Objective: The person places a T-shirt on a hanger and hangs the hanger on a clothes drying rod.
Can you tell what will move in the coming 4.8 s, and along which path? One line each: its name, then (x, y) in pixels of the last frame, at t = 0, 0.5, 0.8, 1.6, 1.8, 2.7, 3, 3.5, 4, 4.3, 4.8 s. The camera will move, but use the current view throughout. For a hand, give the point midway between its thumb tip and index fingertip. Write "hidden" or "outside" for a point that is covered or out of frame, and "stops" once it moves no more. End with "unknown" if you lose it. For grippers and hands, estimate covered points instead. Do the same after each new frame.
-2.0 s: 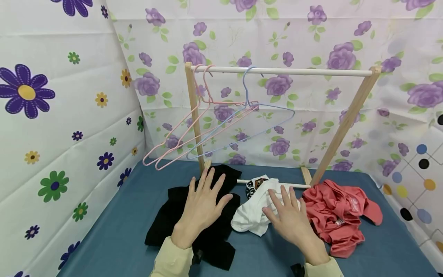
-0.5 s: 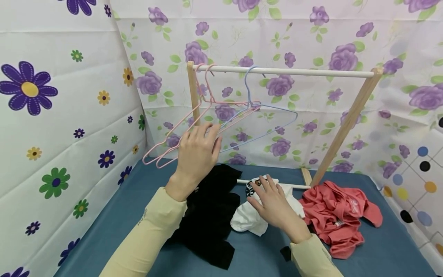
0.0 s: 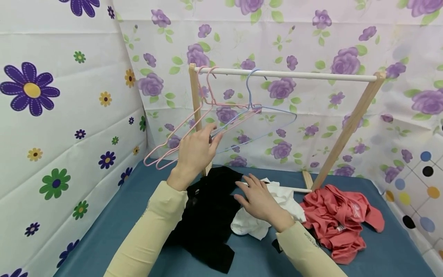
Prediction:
blue hanger: (251, 112) (251, 111) (250, 111) (244, 103) (241, 106) (219, 128) (219, 137) (219, 142) (223, 146) (226, 147) (231, 153)
black T-shirt: (206, 217) (206, 217) (206, 217) (206, 217) (206, 217) (204, 216) (205, 212) (204, 207) (215, 207) (220, 210) (228, 211)
left hand: (217, 131) (217, 139) (216, 138) (207, 138) (205, 142) (186, 167) (182, 173) (182, 174) (183, 175) (185, 177) (188, 179)
right hand: (233, 188) (230, 186) (228, 187) (220, 174) (219, 172) (223, 172) (230, 170) (258, 169) (288, 164) (302, 162) (313, 167)

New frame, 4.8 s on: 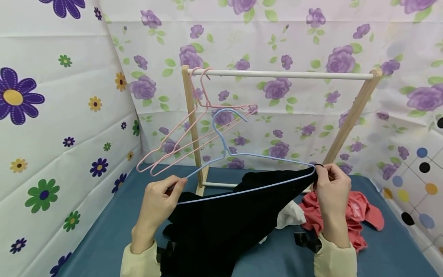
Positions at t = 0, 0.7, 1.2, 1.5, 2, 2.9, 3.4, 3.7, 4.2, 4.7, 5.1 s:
blue hanger: (228, 156) (236, 163) (247, 167) (235, 158) (229, 156) (234, 162) (241, 165) (248, 170) (258, 174) (268, 179) (272, 181)
black T-shirt: (225, 222) (227, 224) (227, 223) (228, 222) (228, 222) (229, 224) (232, 226) (234, 226) (238, 228) stops
left hand: (184, 185) (185, 193) (195, 191) (189, 184) (185, 182) (187, 183) (194, 185) (200, 188) (209, 191) (216, 195) (219, 196)
right hand: (311, 167) (319, 172) (310, 171) (306, 168) (307, 175) (292, 179) (289, 178) (286, 178) (282, 178) (272, 179) (269, 181)

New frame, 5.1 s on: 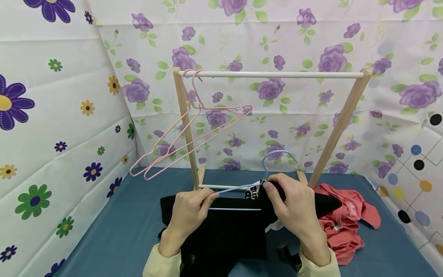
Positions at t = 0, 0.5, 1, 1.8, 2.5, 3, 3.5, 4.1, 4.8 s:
blue hanger: (265, 182) (274, 183) (283, 183) (291, 180) (301, 179) (297, 179) (292, 180) (291, 181) (269, 184)
black T-shirt: (234, 229) (236, 231) (245, 231) (233, 216) (232, 216) (227, 216) (224, 216) (224, 216) (225, 222)
left hand: (213, 198) (221, 199) (238, 213) (253, 246) (216, 219) (200, 207) (200, 195) (201, 192) (217, 202)
right hand: (262, 182) (267, 187) (274, 180) (283, 176) (294, 172) (288, 174) (282, 176) (278, 178) (260, 185)

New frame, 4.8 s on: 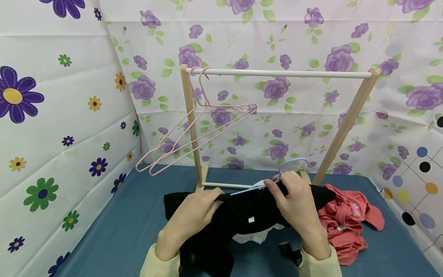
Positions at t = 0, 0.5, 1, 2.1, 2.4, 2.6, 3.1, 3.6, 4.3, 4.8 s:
blue hanger: (274, 182) (256, 187) (249, 188) (247, 177) (251, 175) (254, 176) (264, 174) (279, 170) (273, 164) (253, 153)
black T-shirt: (230, 219) (230, 219) (228, 219) (224, 215) (224, 215) (224, 217) (226, 214) (229, 215) (233, 211) (231, 206)
left hand: (221, 200) (226, 203) (221, 198) (192, 197) (193, 197) (197, 193) (205, 194) (209, 203) (211, 189) (194, 183)
right hand: (265, 183) (248, 191) (251, 188) (286, 182) (291, 181) (292, 179) (304, 179) (318, 176) (319, 178) (326, 166)

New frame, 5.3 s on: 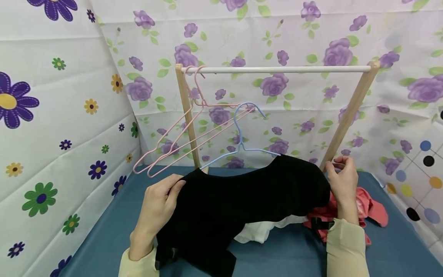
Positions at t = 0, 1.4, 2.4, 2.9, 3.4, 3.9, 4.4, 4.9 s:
blue hanger: (241, 149) (227, 81) (230, 98) (236, 107) stops
black T-shirt: (225, 204) (222, 162) (225, 173) (229, 176) (222, 178) stops
pink hanger: (203, 110) (203, 110) (203, 110) (203, 110) (203, 110) (203, 110) (202, 109) (193, 109)
left hand: (185, 182) (178, 126) (190, 140) (199, 151) (195, 150) (177, 133) (178, 142) (172, 143)

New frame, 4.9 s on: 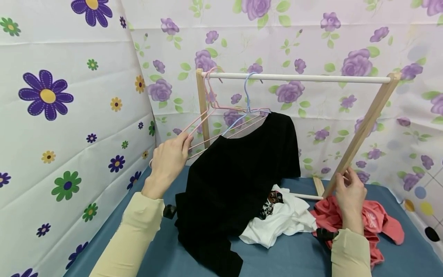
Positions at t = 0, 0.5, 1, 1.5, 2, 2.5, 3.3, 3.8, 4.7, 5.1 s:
pink hanger: (211, 112) (208, 107) (195, 118) (174, 122) (160, 121) (147, 121) (159, 126) (177, 130) (229, 147) (244, 155)
white printed T-shirt: (278, 217) (278, 217) (278, 217) (278, 217) (278, 217) (278, 217) (277, 216) (280, 215) (295, 206) (302, 208)
left hand: (188, 143) (181, 143) (174, 156) (161, 163) (148, 164) (137, 167) (144, 169) (155, 170) (193, 178) (203, 183)
right hand: (337, 166) (337, 167) (338, 166) (335, 166) (332, 173) (299, 200) (293, 206) (303, 196) (326, 178) (333, 176)

